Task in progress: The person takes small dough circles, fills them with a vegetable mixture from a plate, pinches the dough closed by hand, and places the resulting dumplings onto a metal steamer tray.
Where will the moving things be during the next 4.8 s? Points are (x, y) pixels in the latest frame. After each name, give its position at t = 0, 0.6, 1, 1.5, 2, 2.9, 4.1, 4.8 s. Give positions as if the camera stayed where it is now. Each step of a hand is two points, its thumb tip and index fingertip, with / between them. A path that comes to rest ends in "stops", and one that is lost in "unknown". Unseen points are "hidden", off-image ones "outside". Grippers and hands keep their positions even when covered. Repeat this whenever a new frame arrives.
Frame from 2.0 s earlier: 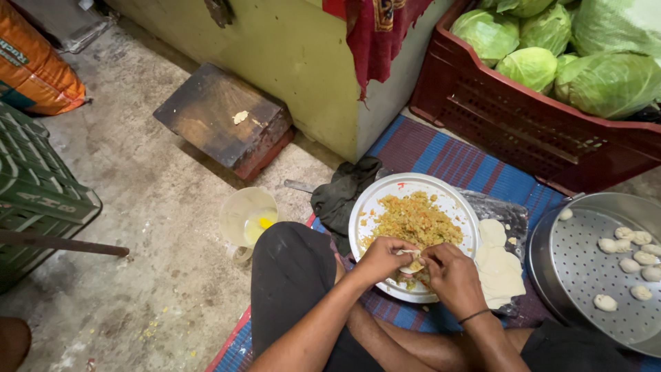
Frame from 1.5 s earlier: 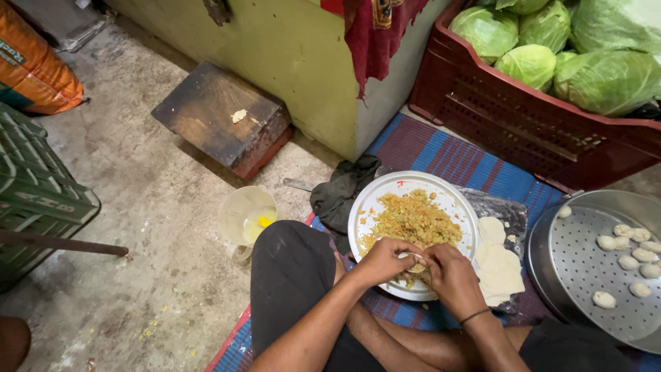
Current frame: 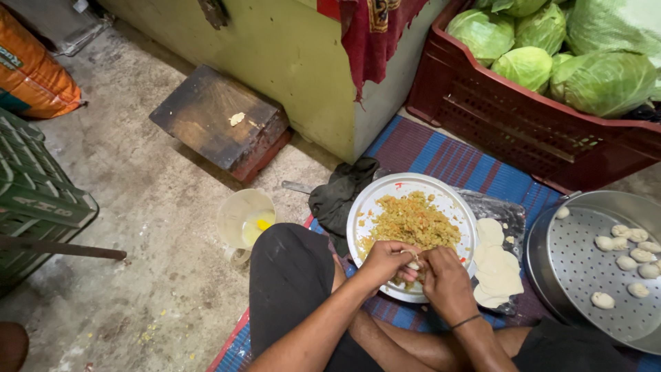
dough dumpling: (412, 261) (412, 258) (416, 260) (421, 255) (413, 256) (409, 268) (614, 276) (614, 276)
dough dumpling: (490, 230) (490, 230) (490, 230) (490, 230) (490, 230) (490, 230) (510, 226) (400, 251)
left hand: (411, 255)/(418, 253) (413, 252)/(421, 248) (416, 255)/(423, 255) (415, 250)/(429, 248) (411, 235)/(422, 254) (415, 242)/(421, 247) (402, 234)/(412, 235) (396, 248)/(404, 241)
right hand: (426, 264)/(425, 259) (426, 261)/(425, 256) (429, 262)/(426, 255) (435, 258)/(435, 253) (426, 258)/(424, 253) (410, 277)/(411, 257) (510, 222)/(509, 219) (441, 271)/(439, 263)

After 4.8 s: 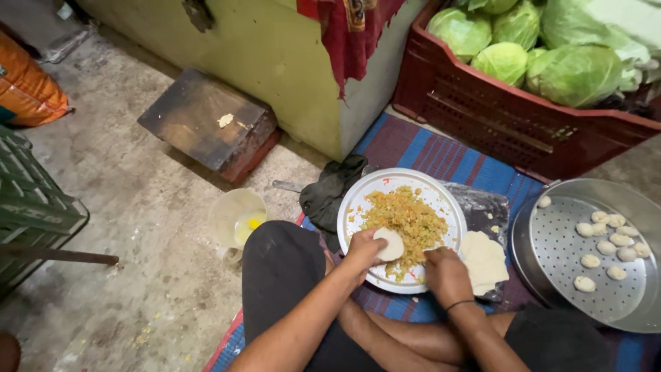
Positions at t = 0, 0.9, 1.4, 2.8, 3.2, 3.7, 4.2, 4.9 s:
dough dumpling: (388, 244) (395, 243) (391, 238) (399, 257) stops
left hand: (386, 242)/(393, 235) (399, 244)/(403, 233) (394, 234)/(398, 229) (406, 254)/(409, 250) (407, 251)/(409, 249) stops
right hand: (429, 262)/(427, 254) (408, 247)/(408, 236) (403, 256)/(422, 234) (416, 252)/(416, 244) (416, 251)/(415, 243) (417, 252)/(417, 249) (422, 258)/(419, 253) (415, 255)/(417, 246)

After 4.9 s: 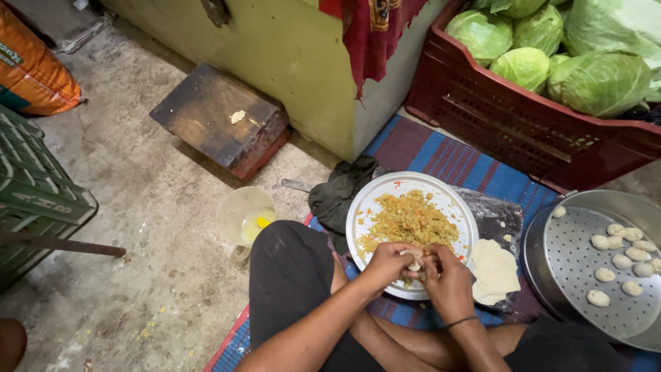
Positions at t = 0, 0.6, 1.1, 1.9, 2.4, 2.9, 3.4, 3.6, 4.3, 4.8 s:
dough dumpling: (413, 259) (417, 262) (423, 249) (416, 252) (405, 257) (523, 249) (603, 256) stops
left hand: (414, 254)/(422, 252) (413, 249)/(423, 251) (416, 251)/(425, 243) (413, 237)/(424, 250) (411, 231)/(412, 256) (396, 223)/(403, 234) (406, 238)/(410, 243) (410, 241)/(412, 244) (410, 241)/(412, 244) (414, 250)/(416, 251)
right hand: (426, 262)/(429, 253) (431, 261)/(430, 256) (435, 255)/(437, 252) (427, 251)/(427, 248) (416, 254)/(427, 255) (512, 261)/(495, 253) (496, 255)/(500, 251) (485, 254)/(486, 250) (485, 261)/(487, 263) (511, 259)/(513, 254)

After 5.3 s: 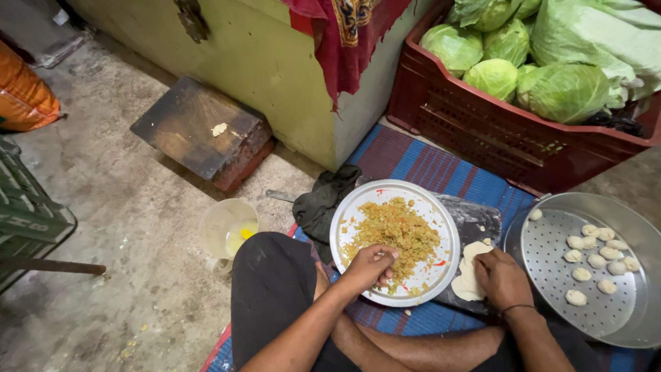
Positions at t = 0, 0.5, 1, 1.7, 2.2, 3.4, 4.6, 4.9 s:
dough dumpling: hidden hidden (482, 248) (411, 244) (382, 254) (394, 247) (397, 260) (399, 263)
left hand: (396, 255)/(397, 256) (397, 254)/(398, 254) (389, 242)/(394, 243) (383, 233)/(402, 245) (385, 243)/(390, 241) (387, 241)/(395, 237) (395, 255)/(404, 253) (398, 258)/(405, 255)
right hand: (474, 265)/(476, 261) (472, 263)/(479, 259) (481, 260)/(483, 257) (437, 263)/(435, 249) (416, 274)/(417, 263) (430, 248)/(430, 247) (410, 261)/(411, 258) (413, 261)/(412, 259)

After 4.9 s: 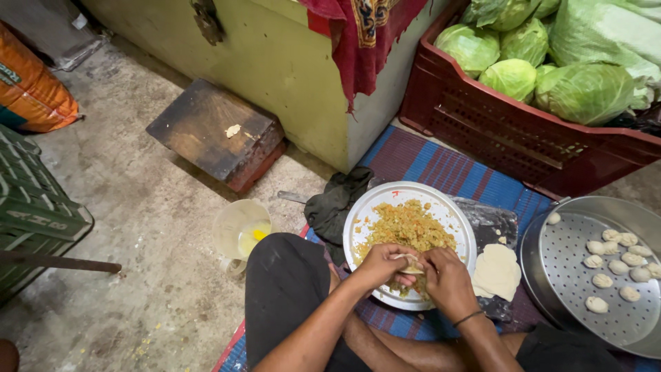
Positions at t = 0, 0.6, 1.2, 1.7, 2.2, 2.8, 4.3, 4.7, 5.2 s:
dough dumpling: (410, 263) (412, 266) (422, 253) (430, 263) (422, 263) (413, 259) outside stops
stack of dough circles: (497, 272) (497, 272) (497, 272) (497, 272) (497, 272) (497, 272) (497, 272) (497, 272) (508, 265)
left hand: (409, 258)/(416, 256) (411, 261)/(419, 259) (411, 253)/(417, 247) (421, 268)/(425, 257) (414, 258)/(419, 252) (407, 247)/(419, 250) (404, 241)/(414, 254) (411, 246)/(416, 257) (415, 251)/(416, 260)
right hand: (425, 262)/(424, 259) (425, 263)/(424, 255) (432, 257)/(430, 252) (433, 260)/(430, 254) (424, 265)/(426, 256) (427, 264)/(426, 258) (491, 248)/(496, 245) (502, 251)/(514, 244) (508, 259)/(519, 253)

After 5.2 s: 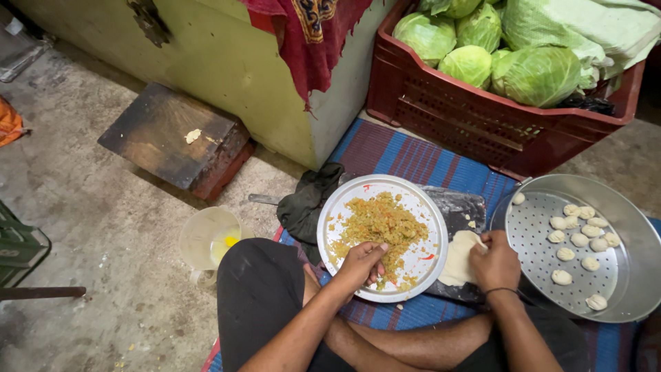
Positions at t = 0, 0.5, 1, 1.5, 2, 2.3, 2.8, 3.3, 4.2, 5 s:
stack of dough circles: (460, 258) (481, 265) (471, 263) (454, 262) (411, 255) (433, 262) (441, 265) (433, 278) (459, 284) (437, 281)
single dough circle: hidden hidden hidden hidden (501, 240) (465, 250) stops
left hand: (386, 247)/(388, 255) (395, 258)/(399, 257) (441, 250)/(443, 240) (434, 254)/(435, 250) (393, 243)/(390, 234) (406, 263)/(410, 237) (415, 249)/(417, 247) (418, 256)/(418, 255) (413, 263)/(416, 248) (417, 261)/(415, 247)
right hand: (476, 246)/(486, 239) (494, 253)/(497, 244) (478, 262)/(487, 250) (452, 251)/(448, 246) (498, 250)/(498, 248) (463, 257)/(465, 249) (436, 260)/(437, 253) (436, 259)/(431, 255) (448, 265)/(444, 257) (437, 264)/(431, 257)

